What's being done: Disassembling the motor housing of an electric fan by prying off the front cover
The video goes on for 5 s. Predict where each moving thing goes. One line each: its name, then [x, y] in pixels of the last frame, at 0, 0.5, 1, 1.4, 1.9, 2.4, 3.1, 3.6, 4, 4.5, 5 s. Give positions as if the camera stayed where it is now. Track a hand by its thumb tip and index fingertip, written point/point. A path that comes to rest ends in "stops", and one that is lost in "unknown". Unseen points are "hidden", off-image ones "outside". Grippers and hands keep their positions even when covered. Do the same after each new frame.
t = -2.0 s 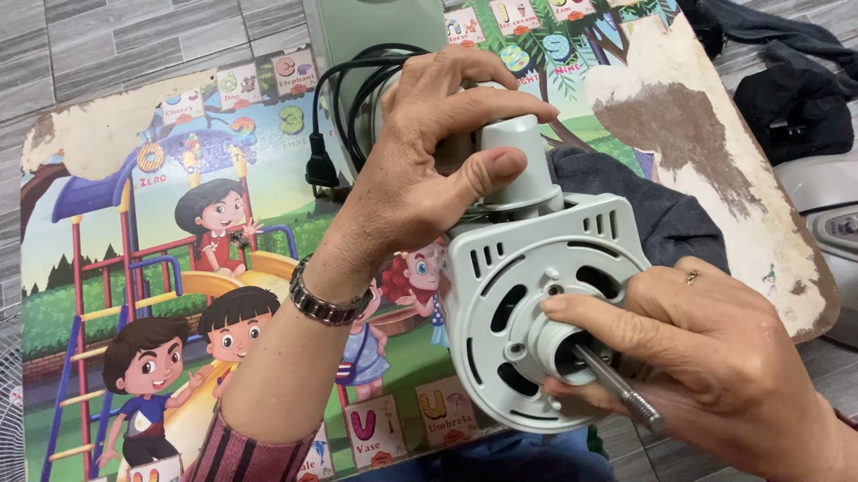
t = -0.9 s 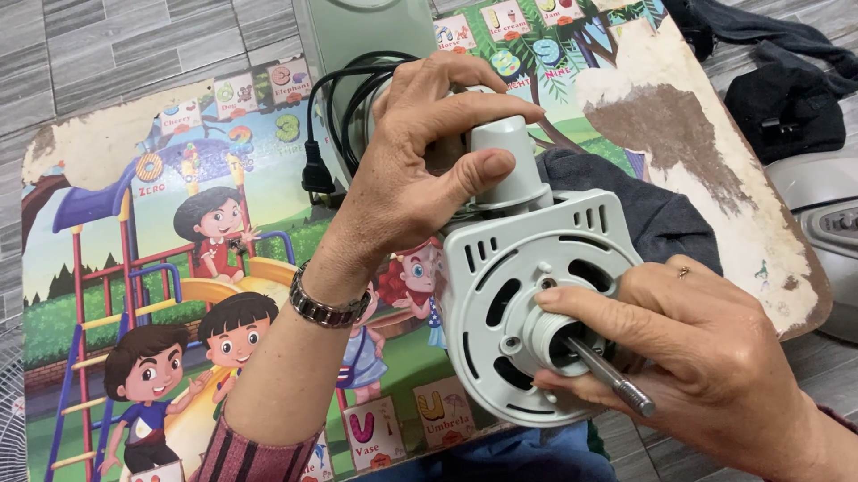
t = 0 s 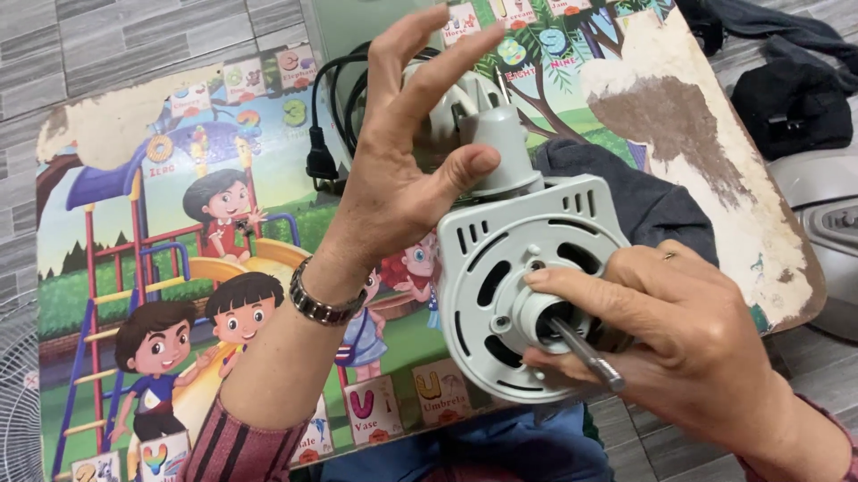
pale green vented front motor cover: [531, 295] [531, 298] [530, 298] [537, 301] [536, 300] [536, 301] [542, 308] [553, 313] [551, 311] [548, 313] [540, 309]
pale green electric fan body with black cord: [493, 147] [488, 149] [485, 152] [488, 153] [490, 152] [486, 152] [474, 160] [484, 161] stops
left hand: [509, 158]/[497, 45] [491, 310]/[523, 158] [473, 395]/[508, 167] [479, 340]/[509, 185] [480, 341]/[503, 218] [457, 318]/[501, 235] [448, 322]/[485, 335] [478, 380]/[492, 375] [485, 381]/[486, 358] [537, 383]/[446, 266] [453, 263]/[501, 216]
right hand: [536, 360]/[535, 282] [535, 359]/[534, 282] [535, 361]/[533, 286] [544, 369]/[540, 296] [542, 371]/[540, 292] [542, 375]/[539, 294] [677, 207]/[597, 164] [596, 200]/[539, 171] [576, 197]/[536, 160] [586, 198]/[557, 148] [537, 127]/[492, 58]

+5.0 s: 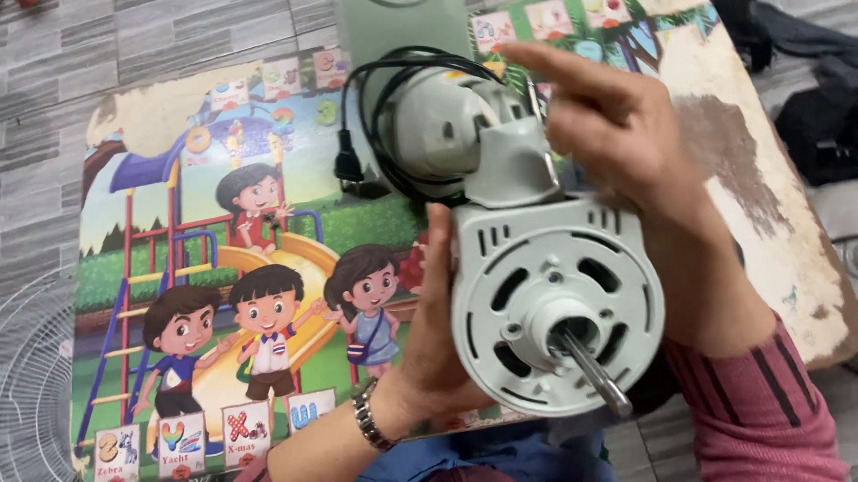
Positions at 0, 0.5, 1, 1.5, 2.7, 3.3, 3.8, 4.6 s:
left hand: [471, 257]/[522, 213] [545, 325]/[468, 229] [543, 328]/[464, 232] [534, 312]/[473, 219] [513, 342]/[497, 316] [544, 357]/[520, 358] [600, 383]/[519, 290] [579, 388]/[533, 281]
right hand: [566, 124]/[523, 53] [608, 183]/[551, 178] [568, 218]/[531, 205] [566, 225]/[535, 209] [515, 162]/[486, 125] [520, 159]/[497, 124] [512, 157]/[490, 122] [514, 155]/[492, 120]

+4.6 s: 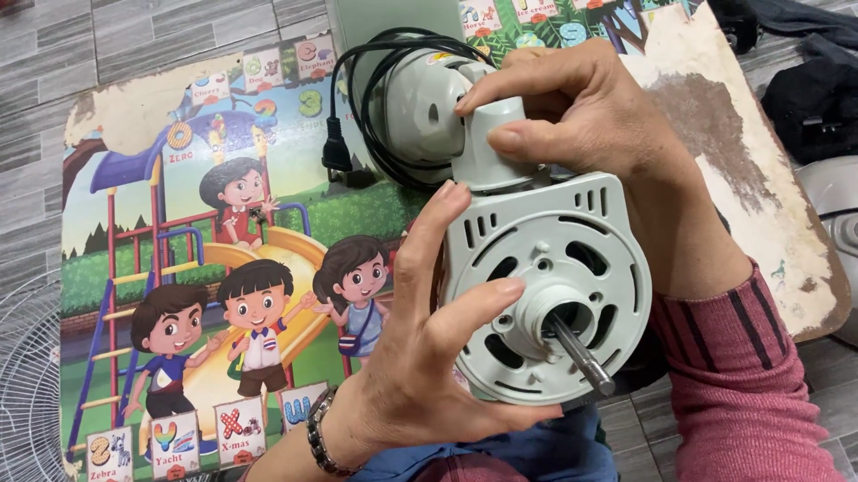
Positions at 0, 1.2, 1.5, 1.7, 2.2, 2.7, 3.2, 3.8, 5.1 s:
pale green vented front motor cover: [547, 292] [556, 287] [547, 282] [553, 292] [539, 295] [552, 311] [537, 287] [532, 278] [547, 284]
left hand: [561, 385]/[508, 278] [563, 378]/[552, 241] [548, 401]/[538, 223] [524, 390]/[505, 201] [541, 411]/[488, 222] [568, 449]/[478, 233] [583, 393]/[453, 298] [564, 394]/[457, 267] [522, 404]/[495, 233]

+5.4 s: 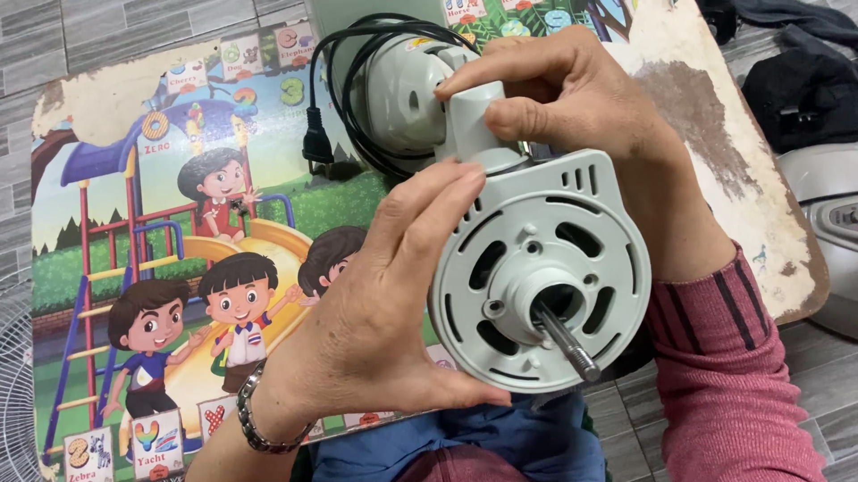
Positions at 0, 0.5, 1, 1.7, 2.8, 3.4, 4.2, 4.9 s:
pale green vented front motor cover: [539, 276] [537, 284] [541, 283] [535, 281] [532, 289] [527, 293] [531, 282] [538, 280]
pale green electric fan body with black cord: [472, 123] [474, 126] [475, 127] [474, 127] [475, 131] [476, 132] [467, 131] [490, 130]
left hand: [512, 390]/[482, 184] [509, 398]/[480, 191] [510, 401]/[487, 193] [489, 378]/[487, 190] [520, 382]/[473, 212] [537, 410]/[451, 206] [533, 409]/[435, 204] [484, 324]/[449, 165]
right hand: [486, 131]/[453, 99] [486, 137]/[454, 101] [486, 139]/[455, 102] [484, 138]/[453, 102] [570, 188]/[537, 169] [565, 178]/[534, 175] [587, 190]/[540, 159] [533, 350]/[567, 279]

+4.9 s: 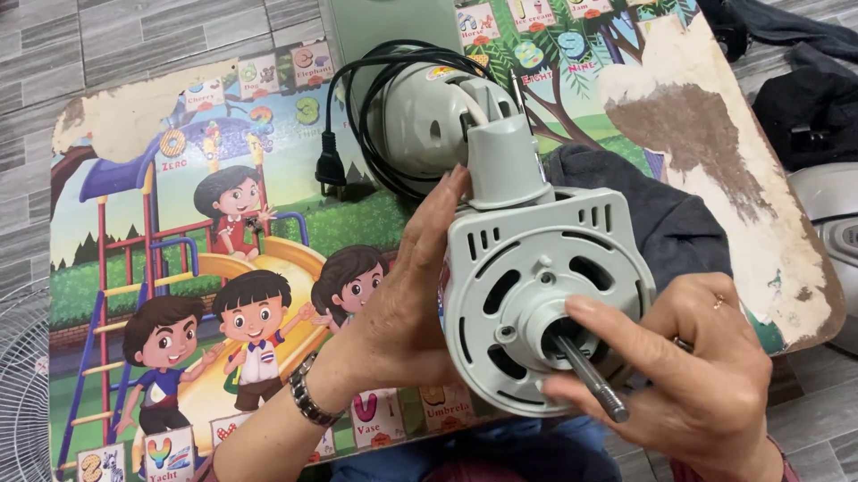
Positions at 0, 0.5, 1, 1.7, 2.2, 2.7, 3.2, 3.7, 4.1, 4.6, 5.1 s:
pale green vented front motor cover: [548, 305] [545, 301] [539, 303] [533, 304] [540, 309] [536, 303] [536, 306] [547, 311] [548, 306] [541, 313] [529, 305]
left hand: [492, 347]/[460, 192] [431, 210]/[428, 100] [507, 150]/[539, 121] [507, 154]/[542, 129] [507, 146]/[541, 124] [512, 151]/[548, 127] [507, 149]/[543, 127] [504, 155]/[536, 127] [508, 153]/[537, 123] [496, 115]/[528, 125] [538, 84]/[485, 133]
right hand: [543, 376]/[577, 304] [527, 357]/[572, 284] [526, 370]/[554, 291] [528, 377]/[537, 299] [536, 380]/[551, 295] [535, 378]/[545, 296] [530, 377]/[555, 294] [550, 384]/[572, 300] [552, 373]/[568, 293] [537, 368]/[551, 292] [508, 393]/[525, 285]

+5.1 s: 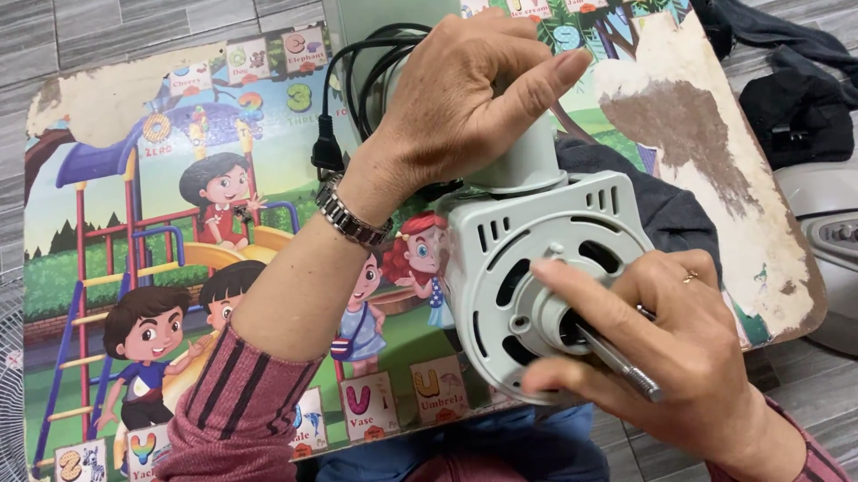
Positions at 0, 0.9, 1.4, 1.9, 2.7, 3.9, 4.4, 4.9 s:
pale green vented front motor cover: [555, 292] [569, 306] [573, 291] [577, 287] [566, 304] [547, 319] stops
pale green electric fan body with black cord: [509, 145] [529, 166] [531, 152] [534, 148] [531, 167] [527, 178] [541, 170] [526, 174]
left hand: [575, 66]/[509, 119] [595, 90]/[513, 130] [567, 69]/[517, 110] [561, 63]/[522, 110] [589, 97]/[514, 122] [585, 113]/[525, 134] [607, 115]/[532, 139] [591, 109]/[523, 134]
right hand: [523, 382]/[545, 274] [545, 377]/[562, 299] [549, 347]/[574, 284] [554, 342]/[582, 281] [550, 368]/[554, 304] [754, 170]/[716, 137] [628, 146]/[613, 103] [648, 125]/[645, 79]

